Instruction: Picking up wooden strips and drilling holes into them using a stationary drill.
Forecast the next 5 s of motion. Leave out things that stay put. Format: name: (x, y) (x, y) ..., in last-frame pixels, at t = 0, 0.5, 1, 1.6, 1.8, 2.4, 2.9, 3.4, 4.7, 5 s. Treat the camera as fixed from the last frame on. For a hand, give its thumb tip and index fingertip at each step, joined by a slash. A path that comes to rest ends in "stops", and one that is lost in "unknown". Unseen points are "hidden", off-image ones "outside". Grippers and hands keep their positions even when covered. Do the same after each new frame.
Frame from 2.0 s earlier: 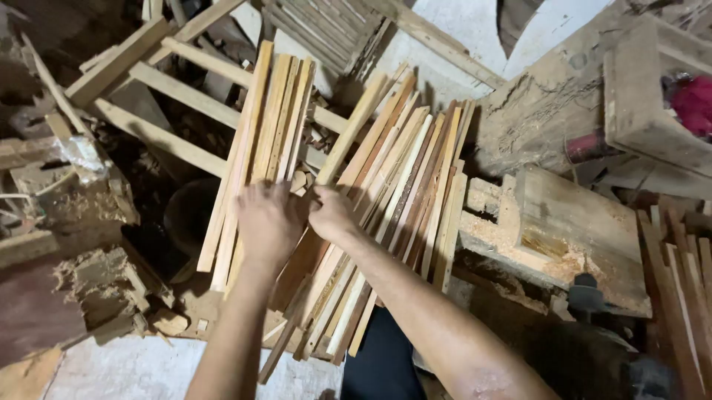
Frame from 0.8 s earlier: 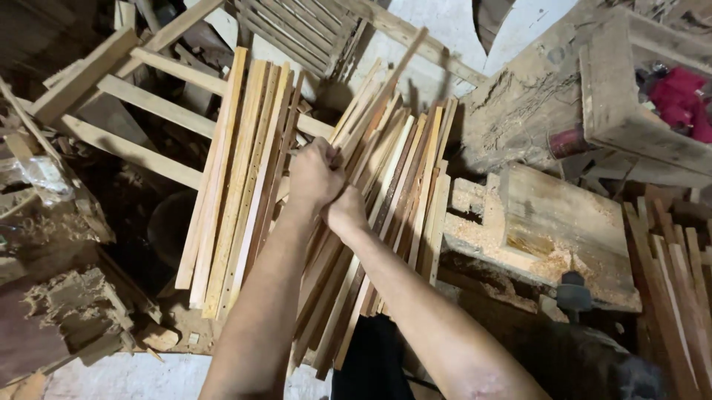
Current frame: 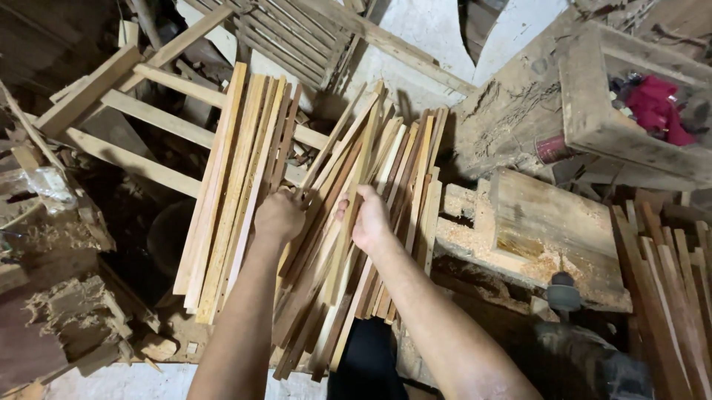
wide yellowish wooden strip: (356, 194) (363, 198) (362, 200) (366, 199) (369, 201) (364, 206) (368, 201) stops
thin brownish wooden strip: (278, 183) (277, 186) (278, 188) (284, 187) (283, 185) (282, 192) (276, 193) (269, 201) hidden hidden
left hand: (299, 211)/(294, 210) (310, 198)/(300, 192) (323, 203)/(309, 205) (322, 216)/(312, 212) (310, 212)/(303, 206) (315, 201)/(295, 206) (286, 214)/(269, 199) (184, 292)/(199, 298) outside/(699, 290) outside/(711, 357)
right hand: (358, 188)/(351, 193) (336, 204)/(367, 185) (345, 202)/(364, 186) (343, 207)/(364, 188) (348, 212)/(368, 188) (354, 233)/(358, 220) (321, 233)/(322, 211) (227, 238)/(249, 208) (692, 299)/(686, 276) (710, 363)/(710, 354)

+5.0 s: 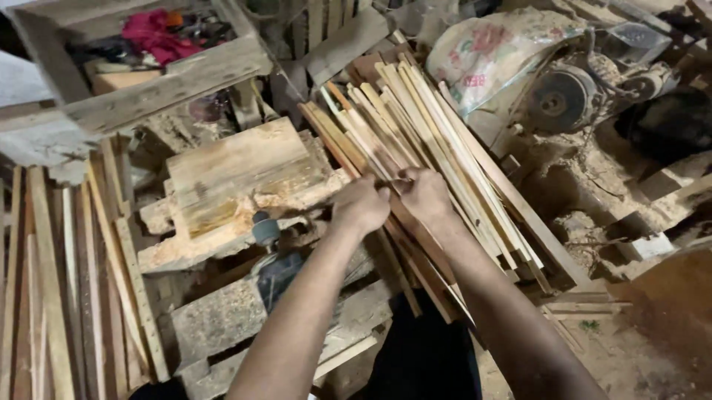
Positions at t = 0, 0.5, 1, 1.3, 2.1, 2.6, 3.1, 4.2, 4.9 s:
pale wooden strip: hidden (417, 215) (416, 206) (421, 199) (298, 164) (290, 162) (305, 154) stops
left hand: (390, 187)/(379, 185) (406, 208)/(389, 208) (400, 213)/(386, 213) (395, 215)/(380, 213) (183, 215)/(153, 185) (208, 203)/(201, 197) (227, 201)/(221, 191) (231, 201)/(230, 190) (225, 201)/(224, 192)
right hand: (397, 183)/(397, 174) (408, 184)/(405, 176) (402, 197)/(408, 192) (387, 204)/(403, 193) (303, 161)/(297, 156) (256, 184)/(252, 167) (258, 187)/(257, 172) (264, 185)/(263, 173) (255, 185)/(253, 168)

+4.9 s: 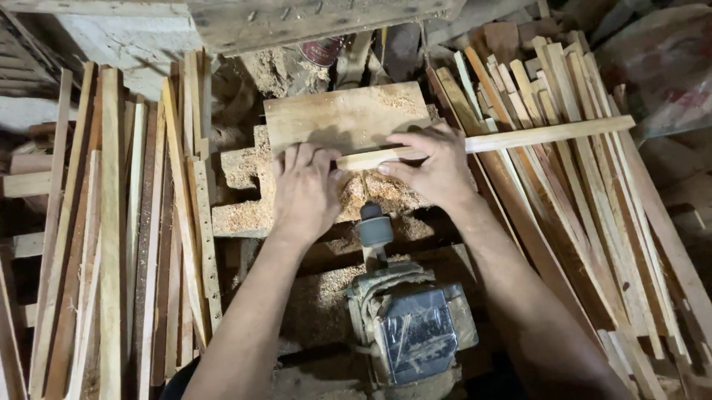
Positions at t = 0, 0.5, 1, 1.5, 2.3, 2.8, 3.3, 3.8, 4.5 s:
pale wooden strip: (465, 144) (462, 147) (460, 149) (447, 147) (447, 148) (445, 150) (438, 148) (439, 151) (428, 150)

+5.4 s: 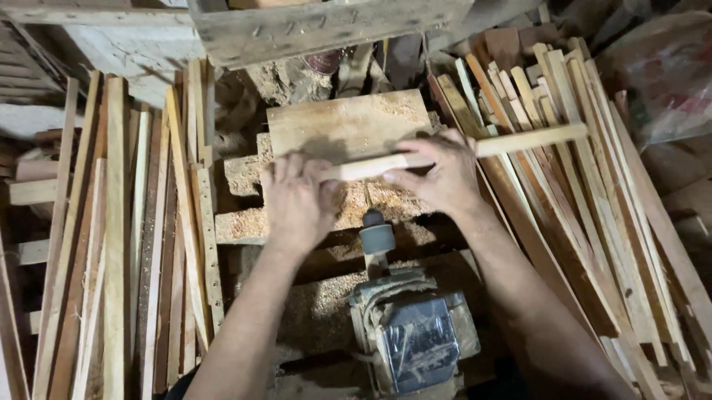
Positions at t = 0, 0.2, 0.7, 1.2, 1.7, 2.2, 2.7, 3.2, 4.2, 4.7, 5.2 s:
pale wooden strip: (425, 157) (420, 159) (419, 163) (407, 158) (406, 163) (407, 167) (392, 165) (392, 169) (373, 168) (373, 171) (357, 170)
right hand: (385, 175)/(398, 150) (388, 176)/(400, 155) (388, 176)/(399, 159) (389, 172)/(400, 152) (386, 177)/(397, 158) (388, 181)/(397, 161) (381, 179)/(394, 160) (383, 181)/(396, 164) (386, 176)/(399, 158) (388, 180)/(400, 163) (390, 175)/(402, 157)

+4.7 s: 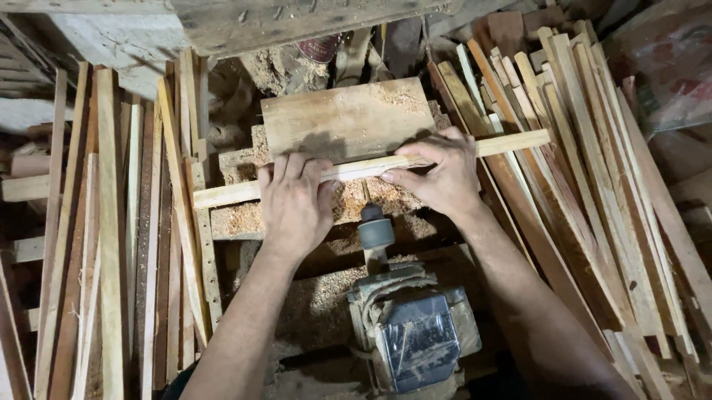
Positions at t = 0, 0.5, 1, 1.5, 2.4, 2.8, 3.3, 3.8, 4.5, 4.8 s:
pale wooden strip: (372, 167) (355, 165) (353, 167) (354, 166) (335, 172) (322, 167) (318, 173) (309, 170) (298, 180) (296, 179)
left hand: (331, 183)/(326, 171) (325, 182)/(319, 168) (326, 181)/(321, 167) (329, 186)/(319, 170) (332, 183)/(326, 172) (314, 182)/(312, 167) (329, 181)/(325, 169) (321, 181)/(318, 165) (330, 187)/(323, 173) (330, 185)/(323, 174)

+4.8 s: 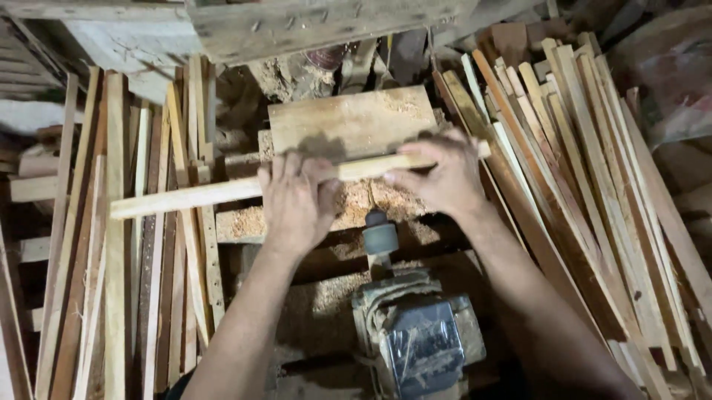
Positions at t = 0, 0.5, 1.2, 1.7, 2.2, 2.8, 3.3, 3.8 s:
pale wooden strip: (300, 179) (284, 178) (278, 176) (271, 181) (269, 184) (257, 185) (254, 184) (239, 186)

